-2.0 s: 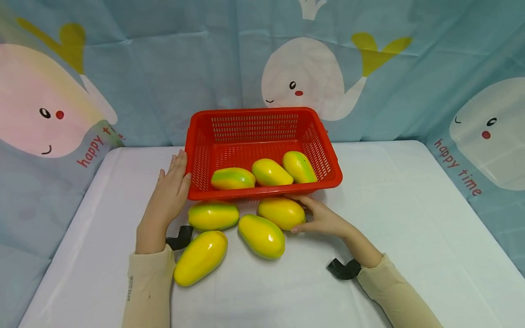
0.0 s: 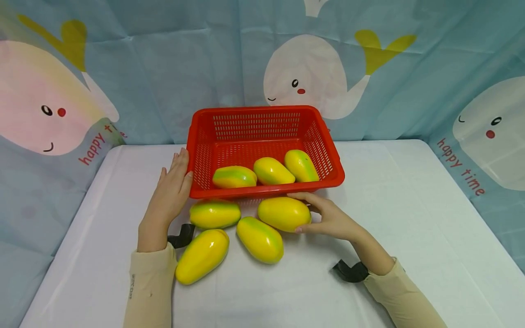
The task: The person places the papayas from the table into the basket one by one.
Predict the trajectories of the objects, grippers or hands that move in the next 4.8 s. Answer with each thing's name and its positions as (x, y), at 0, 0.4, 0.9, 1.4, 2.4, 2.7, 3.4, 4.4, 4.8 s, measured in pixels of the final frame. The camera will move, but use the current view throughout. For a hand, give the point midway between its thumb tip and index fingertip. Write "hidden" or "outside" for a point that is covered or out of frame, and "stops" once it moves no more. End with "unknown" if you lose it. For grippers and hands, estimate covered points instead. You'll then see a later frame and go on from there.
yellow papaya: (284, 213) (283, 215) (284, 215) (287, 205) (264, 173) (262, 168) (272, 151) (273, 145) (272, 144)
right hand: (286, 214) (286, 217) (288, 216) (292, 206) (268, 171) (266, 165) (274, 149) (273, 141) (271, 141)

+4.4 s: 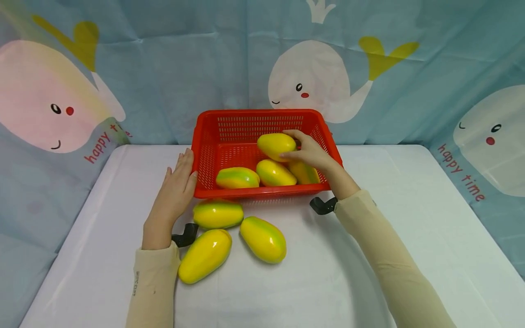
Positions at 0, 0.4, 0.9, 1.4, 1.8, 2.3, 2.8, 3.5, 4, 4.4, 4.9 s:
right hand: (277, 143) (274, 143) (276, 143) (277, 143) (281, 146) (284, 154) (287, 171) (292, 204) (284, 222) (274, 235) (269, 240)

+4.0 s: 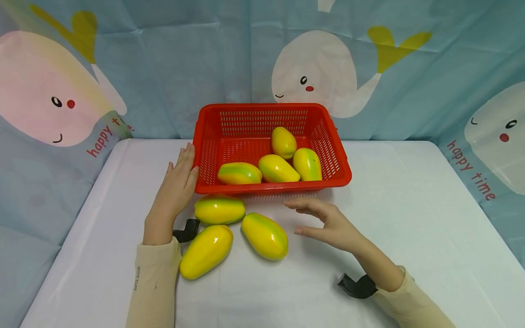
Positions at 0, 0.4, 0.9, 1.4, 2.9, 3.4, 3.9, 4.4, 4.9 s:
right hand: (286, 220) (276, 233) (271, 237) (266, 240) (259, 240) (260, 239) (261, 240) (265, 237) (268, 233)

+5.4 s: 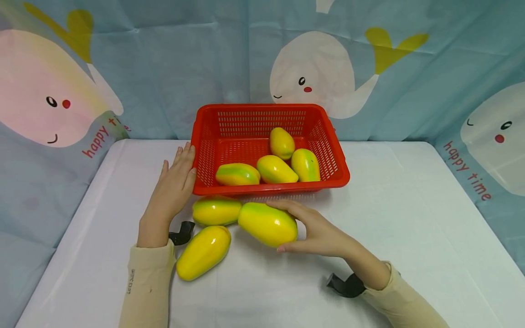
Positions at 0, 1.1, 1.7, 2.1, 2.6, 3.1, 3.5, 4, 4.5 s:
yellow papaya with green stripe: (267, 225) (265, 200) (261, 180) (258, 167) (256, 154) (249, 148) (243, 147) (242, 148) (240, 151)
right hand: (267, 229) (265, 203) (260, 182) (257, 167) (253, 152) (245, 144) (238, 143) stops

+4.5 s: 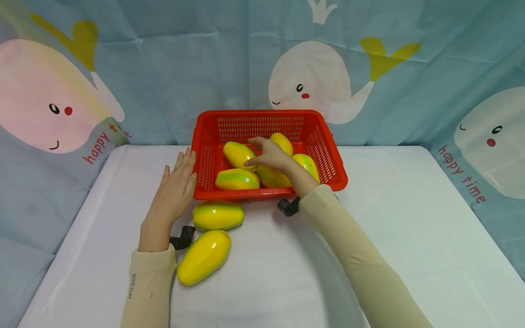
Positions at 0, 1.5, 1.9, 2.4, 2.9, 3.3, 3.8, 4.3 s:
right hand: (240, 151) (254, 167) (259, 186) (256, 210) (244, 217) (237, 213) (231, 213) (231, 214)

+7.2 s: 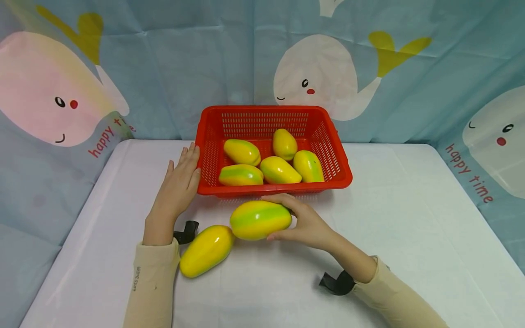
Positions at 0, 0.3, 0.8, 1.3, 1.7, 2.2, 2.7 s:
yellow papaya with green stripe: (260, 220) (265, 213) (270, 201) (276, 189) (279, 179) (280, 168) (281, 146)
right hand: (258, 220) (264, 214) (269, 202) (275, 189) (279, 179) (278, 167) (280, 145)

